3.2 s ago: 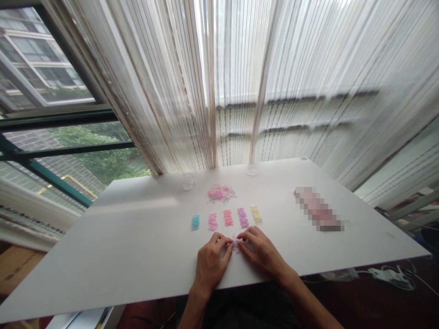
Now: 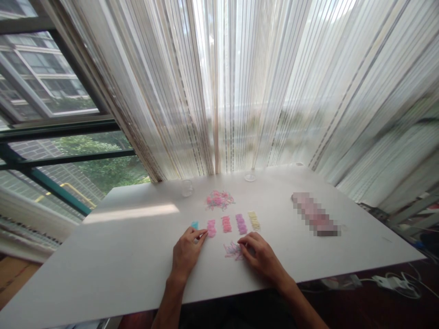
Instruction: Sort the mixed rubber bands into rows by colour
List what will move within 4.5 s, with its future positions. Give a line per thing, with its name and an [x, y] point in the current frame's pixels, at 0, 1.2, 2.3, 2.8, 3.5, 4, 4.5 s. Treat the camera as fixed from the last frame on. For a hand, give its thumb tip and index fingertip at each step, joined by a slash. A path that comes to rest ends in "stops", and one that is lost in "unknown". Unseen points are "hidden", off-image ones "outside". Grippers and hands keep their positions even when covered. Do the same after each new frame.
left hand: [205, 233]/[207, 232] [209, 232]/[206, 225] [213, 225]/[210, 218] [214, 232]/[209, 222] [214, 231]/[208, 221] [209, 236]/[210, 234] [210, 234]/[212, 232]
right hand: [243, 245]/[238, 246] [242, 245]/[237, 246] [241, 246]/[237, 247] [241, 247]/[237, 248] [241, 246]/[237, 248] [215, 217]/[211, 217] [212, 223]/[210, 221]

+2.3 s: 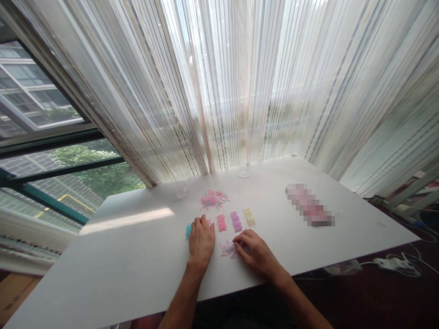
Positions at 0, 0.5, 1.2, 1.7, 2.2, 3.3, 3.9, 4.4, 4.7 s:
left hand: [209, 225]/[206, 218] [210, 232]/[205, 222] [210, 231]/[203, 221] [206, 236]/[207, 234] [206, 235]/[209, 232] [209, 241]/[213, 239] [222, 249]/[225, 250] [225, 251]/[228, 246] [224, 253]/[228, 252]
right hand: [237, 244]/[233, 245] [237, 244]/[233, 246] [237, 244]/[233, 246] [210, 217]/[207, 218] [208, 224]/[206, 221] [227, 225]/[225, 228] [235, 246]/[233, 248] [236, 245]/[234, 247] [236, 249]/[233, 251]

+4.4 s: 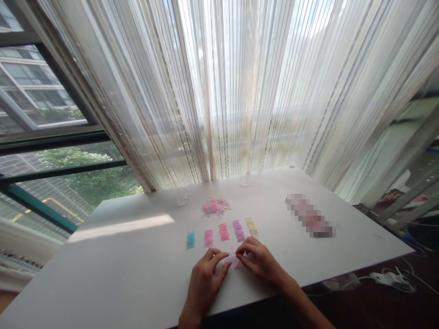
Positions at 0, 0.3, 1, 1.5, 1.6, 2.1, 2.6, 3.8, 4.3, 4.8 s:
yellow rubber band: [235, 254] [234, 259] [256, 231] [256, 234] [256, 233] [256, 234] [254, 235] [254, 235] hidden hidden
left hand: [228, 262]/[230, 257] [227, 264]/[230, 263] [225, 263]/[228, 262] [225, 262]/[228, 266] [225, 262]/[228, 265] [224, 261]/[228, 265] [224, 262]/[228, 266] [238, 228]/[240, 227] [242, 218]/[245, 218] [242, 219]/[246, 219]
right hand: [239, 256]/[237, 258] [239, 259]/[236, 262] [261, 233]/[258, 236] [261, 233]/[259, 236] [261, 233]/[258, 235] [261, 235]/[258, 236] [261, 238]/[258, 240] [255, 212]/[253, 212] [249, 212]/[252, 215] [248, 211]/[250, 213]

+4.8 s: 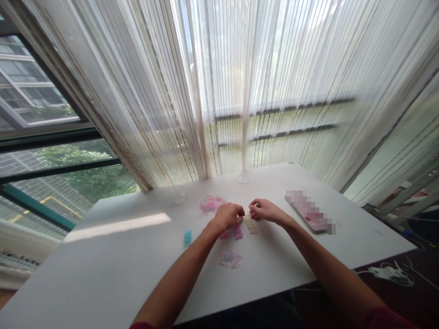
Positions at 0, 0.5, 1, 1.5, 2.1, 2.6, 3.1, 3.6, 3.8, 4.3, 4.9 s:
coral pink rubber band: hidden hidden hidden hidden hidden hidden hidden [225, 261] [225, 261] [203, 242] [204, 242]
left hand: [239, 217]/[244, 217] [238, 215]/[242, 214] [244, 213]/[242, 208] [245, 215]/[242, 211] [225, 216]/[227, 217] [218, 263]/[221, 262] [217, 263]/[220, 266] [222, 263]/[223, 263] [222, 264]/[224, 263] [201, 244]/[202, 243] [201, 243]/[202, 243]
right hand: [246, 208]/[248, 210] [248, 206]/[247, 208] [251, 210]/[242, 209] [253, 212]/[242, 210] [254, 210]/[244, 208] [241, 253]/[237, 252] [233, 261]/[231, 259] [232, 261]/[230, 263] [232, 260]/[230, 264] [234, 256]/[232, 260] [234, 257]/[232, 262]

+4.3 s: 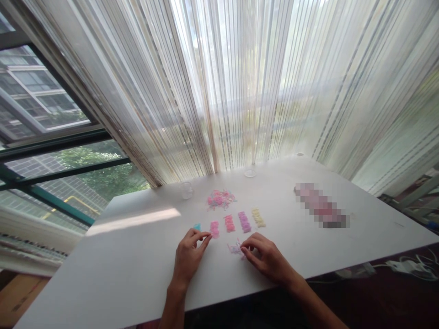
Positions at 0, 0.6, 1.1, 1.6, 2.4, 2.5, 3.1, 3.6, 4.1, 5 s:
coral pink rubber band: [213, 235] [213, 235] [229, 229] [230, 231] [231, 232] [231, 232] [231, 232] [231, 232] hidden hidden
turquoise rubber band: hidden hidden hidden hidden hidden hidden hidden hidden [237, 249] [197, 237]
left hand: [210, 237]/[211, 236] [210, 236]/[211, 236] [225, 231]/[226, 230] [227, 232]/[227, 230] [228, 240]/[231, 237] [230, 239]/[233, 237] [227, 246]/[232, 242] [231, 250]/[234, 251] [234, 251]/[237, 251] [196, 238]/[196, 238]
right hand: [243, 249]/[242, 253] [243, 249]/[242, 254] [243, 248]/[241, 253] [243, 249]/[241, 253] [244, 247]/[242, 251] [244, 247]/[242, 251] [250, 244]/[242, 243] [247, 245]/[242, 245] [243, 250]/[239, 251] [243, 249]/[241, 251]

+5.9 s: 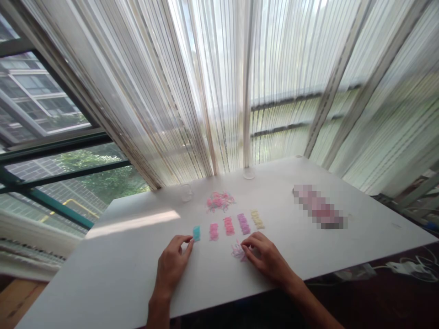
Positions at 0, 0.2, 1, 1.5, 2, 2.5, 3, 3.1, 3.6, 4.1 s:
pink rubber band: hidden hidden hidden [236, 251] [234, 253] [211, 236] [228, 233] [228, 232] [214, 234] [212, 237]
left hand: [194, 241]/[194, 239] [218, 252]/[220, 249] [233, 255]/[236, 253] [234, 253]/[235, 251] [231, 255]/[234, 256] [209, 239]/[211, 239] [224, 234]/[226, 234] [224, 234]/[226, 233] [212, 235]/[213, 234] [207, 238]/[209, 237]

